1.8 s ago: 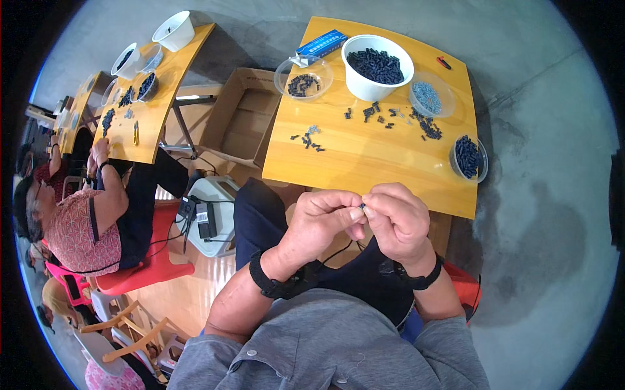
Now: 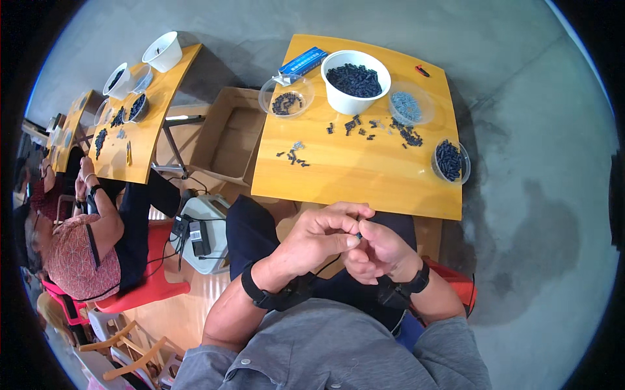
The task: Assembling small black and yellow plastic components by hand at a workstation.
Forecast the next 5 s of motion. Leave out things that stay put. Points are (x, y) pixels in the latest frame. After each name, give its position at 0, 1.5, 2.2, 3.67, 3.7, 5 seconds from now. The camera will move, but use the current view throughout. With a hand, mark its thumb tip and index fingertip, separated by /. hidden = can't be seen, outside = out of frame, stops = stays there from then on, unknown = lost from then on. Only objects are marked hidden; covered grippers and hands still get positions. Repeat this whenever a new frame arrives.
small black plastic housing: hidden hidden hidden (349, 162) (349, 163) (324, 183)
left hand: (357, 241)/(366, 235) (337, 181)/(337, 178) (335, 180)/(335, 178) (335, 174)/(334, 162) (335, 175)/(335, 162) (324, 186)/(326, 185)
right hand: (364, 212)/(365, 258) (436, 153)/(439, 151) (356, 133)/(357, 130) (356, 164)/(350, 161) (356, 165)/(350, 163) (393, 142)/(392, 136)

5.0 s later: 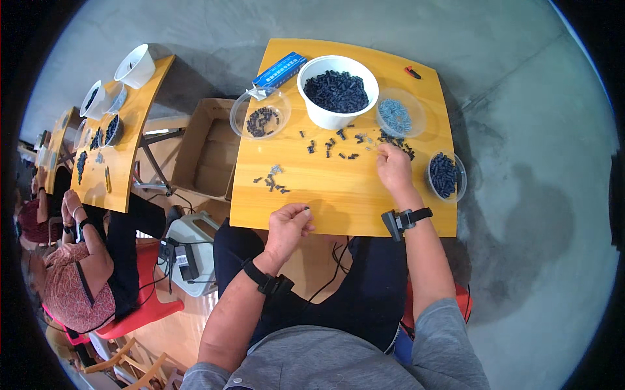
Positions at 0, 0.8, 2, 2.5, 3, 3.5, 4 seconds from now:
right hand: (382, 155)/(380, 149) (376, 151)/(378, 147) (371, 161)/(373, 158) (371, 159)/(372, 155) (378, 162)/(377, 154) (371, 160)/(372, 156) (380, 167)/(378, 165)

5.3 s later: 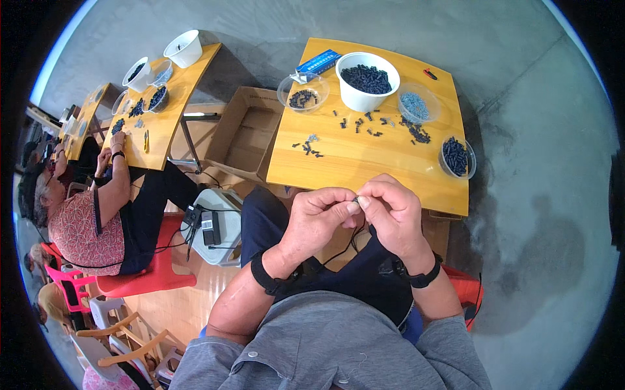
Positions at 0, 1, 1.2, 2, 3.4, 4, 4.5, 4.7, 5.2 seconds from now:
small black plastic housing: (354, 200) (361, 202) (361, 204) hidden (348, 182) (354, 189) (357, 198) stops
tiny light blue plastic insert: (357, 198) (363, 201) (363, 203) hidden (348, 180) (355, 188) (358, 197) hidden hidden
right hand: (365, 197)/(363, 196) (370, 206)/(370, 203) (371, 209)/(370, 205) (363, 201)/(359, 199) (386, 145)/(384, 145) (387, 160)/(380, 159) (374, 188)/(370, 184) (370, 189)/(366, 184) (367, 188)/(363, 187)

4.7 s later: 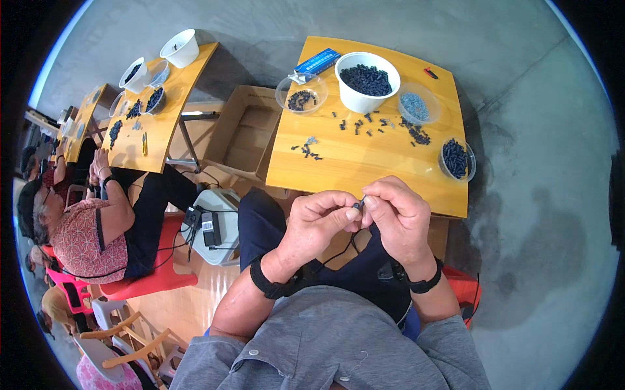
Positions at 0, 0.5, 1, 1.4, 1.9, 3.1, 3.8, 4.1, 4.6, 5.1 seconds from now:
small black plastic housing: (357, 205) (357, 205) (357, 202) (361, 200) (366, 198) (369, 199) (374, 201) (374, 208) (369, 214) hidden
small black plastic pin: (363, 199) (359, 202) (362, 199) (364, 197) (367, 194) hidden (376, 199) hidden hidden hidden
left hand: (353, 212)/(359, 206) (354, 210)/(360, 206) (355, 205)/(360, 207) (357, 204)/(361, 203) (362, 205)/(369, 203) (367, 206)/(373, 204) (370, 209)/(377, 204) (371, 213)/(381, 207) (366, 220)/(376, 215) (356, 213)/(366, 210)
right hand: (370, 198)/(367, 194) (367, 198)/(363, 197) (364, 197)/(365, 196) (364, 195)/(363, 191) (374, 194)/(368, 193) (376, 201)/(373, 196) (389, 174)/(367, 220) (383, 186)/(378, 231) (376, 192)/(373, 231) (360, 201)/(354, 225)

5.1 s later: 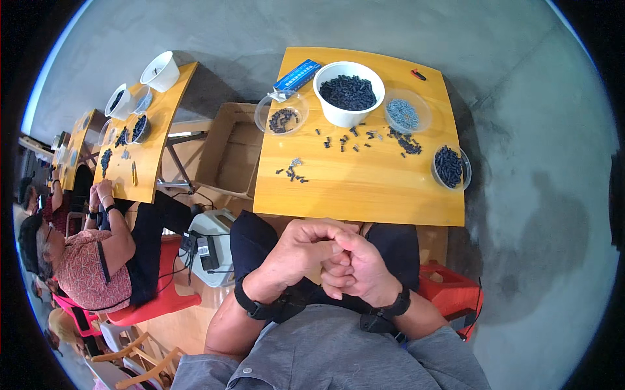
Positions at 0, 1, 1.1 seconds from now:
left hand: (340, 244)/(351, 240) (334, 206)/(334, 200) (334, 205)/(333, 199)
right hand: (343, 231)/(340, 256) (382, 146)/(384, 146) (375, 144)/(379, 143)

